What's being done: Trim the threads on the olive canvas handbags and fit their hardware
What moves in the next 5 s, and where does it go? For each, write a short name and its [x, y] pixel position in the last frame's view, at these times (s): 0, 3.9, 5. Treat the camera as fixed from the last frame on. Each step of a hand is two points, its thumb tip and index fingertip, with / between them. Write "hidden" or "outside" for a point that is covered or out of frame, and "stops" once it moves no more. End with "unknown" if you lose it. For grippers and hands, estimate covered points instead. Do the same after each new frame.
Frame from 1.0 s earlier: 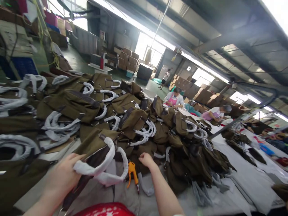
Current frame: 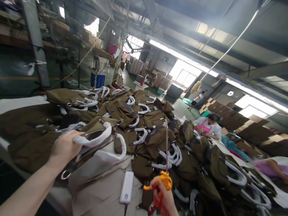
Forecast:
orange air blow gun: [164, 181] [159, 191] [159, 191]
olive canvas handbag: [38, 147] [73, 148] [115, 212]
left hand: [83, 138]/[84, 136] [99, 142]/[95, 148] [138, 198]/[137, 203]
right hand: [160, 180]/[153, 187] [131, 171]/[131, 169] [155, 177]/[153, 166]

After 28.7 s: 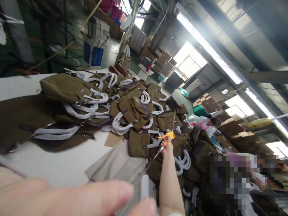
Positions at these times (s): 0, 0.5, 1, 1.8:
orange air blow gun: [156, 180] [143, 155] stops
olive canvas handbag: [130, 112] [131, 112] [131, 113] [70, 177]

